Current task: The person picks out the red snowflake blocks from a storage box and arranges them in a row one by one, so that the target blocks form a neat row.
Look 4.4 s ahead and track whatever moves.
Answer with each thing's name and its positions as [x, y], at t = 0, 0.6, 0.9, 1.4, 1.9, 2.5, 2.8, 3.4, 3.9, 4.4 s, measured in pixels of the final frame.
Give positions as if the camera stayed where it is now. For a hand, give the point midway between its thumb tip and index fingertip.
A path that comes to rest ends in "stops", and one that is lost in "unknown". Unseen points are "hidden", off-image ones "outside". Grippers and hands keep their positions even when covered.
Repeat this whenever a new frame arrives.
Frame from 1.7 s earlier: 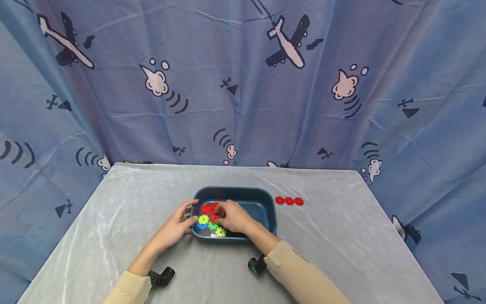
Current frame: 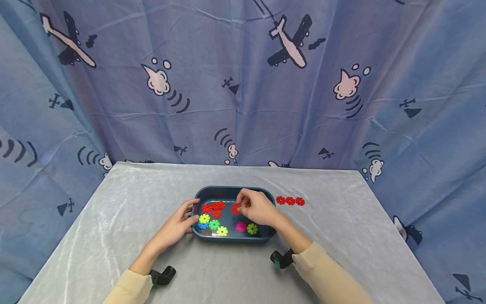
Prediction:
red snowflake block: [237, 209] [262, 200] [275, 196] [295, 193] [308, 199] stops
right hand: [247, 207] [272, 199] [288, 195] [306, 193] [319, 197] [319, 200] [319, 198] [301, 189] [274, 191] [250, 194]

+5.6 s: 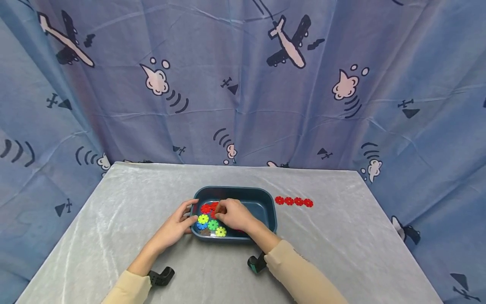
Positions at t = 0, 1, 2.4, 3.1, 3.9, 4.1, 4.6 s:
red snowflake block: [215, 215] [215, 216] [219, 215] [242, 204] [274, 199] [284, 198] [305, 199]
right hand: [224, 215] [225, 216] [229, 214] [252, 204] [285, 199] [295, 199] [315, 199]

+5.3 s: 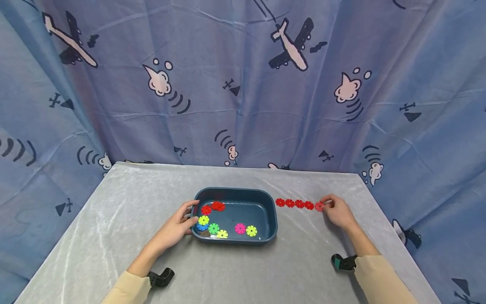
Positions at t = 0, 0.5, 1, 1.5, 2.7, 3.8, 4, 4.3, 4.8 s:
right hand: [330, 204] [330, 201] [318, 192] [292, 189] [243, 195] [230, 206] [229, 207] stops

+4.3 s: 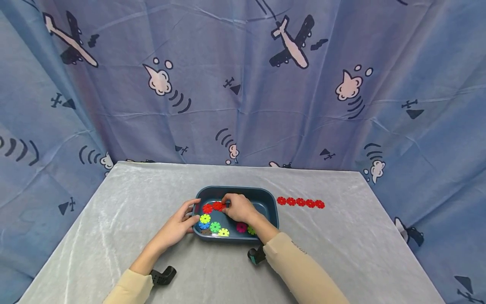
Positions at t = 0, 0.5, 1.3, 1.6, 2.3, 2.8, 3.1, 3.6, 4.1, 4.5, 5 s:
red snowflake block: [222, 206] [223, 209] [223, 211] [227, 208] [239, 205] [252, 201] [262, 200] [288, 198] [314, 199] [329, 201] [329, 205]
right hand: [230, 207] [230, 209] [233, 210] [236, 207] [248, 204] [262, 201] [272, 199] [299, 198] [325, 199] [338, 200] [340, 203]

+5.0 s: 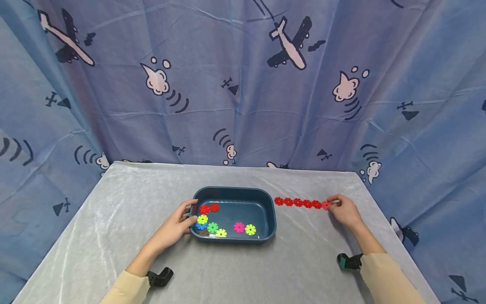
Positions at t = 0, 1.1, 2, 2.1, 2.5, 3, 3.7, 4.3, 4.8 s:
right hand: [337, 204] [312, 189] [269, 187] [264, 187] [248, 191] [238, 195] [225, 204] [222, 207] [222, 211]

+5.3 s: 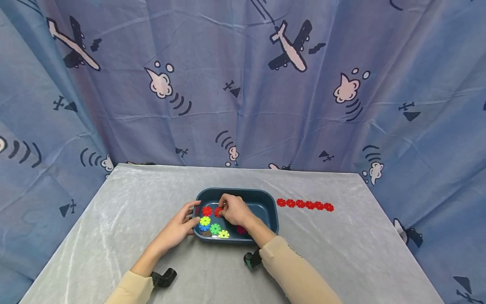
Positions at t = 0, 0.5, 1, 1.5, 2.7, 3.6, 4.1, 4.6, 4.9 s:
red snowflake block: [219, 212] [221, 212] [233, 206] [254, 201] [313, 199] [339, 208] [338, 208] hidden hidden
right hand: [228, 210] [230, 209] [243, 204] [264, 199] [324, 196] [349, 205] [349, 203] [335, 193] [318, 189]

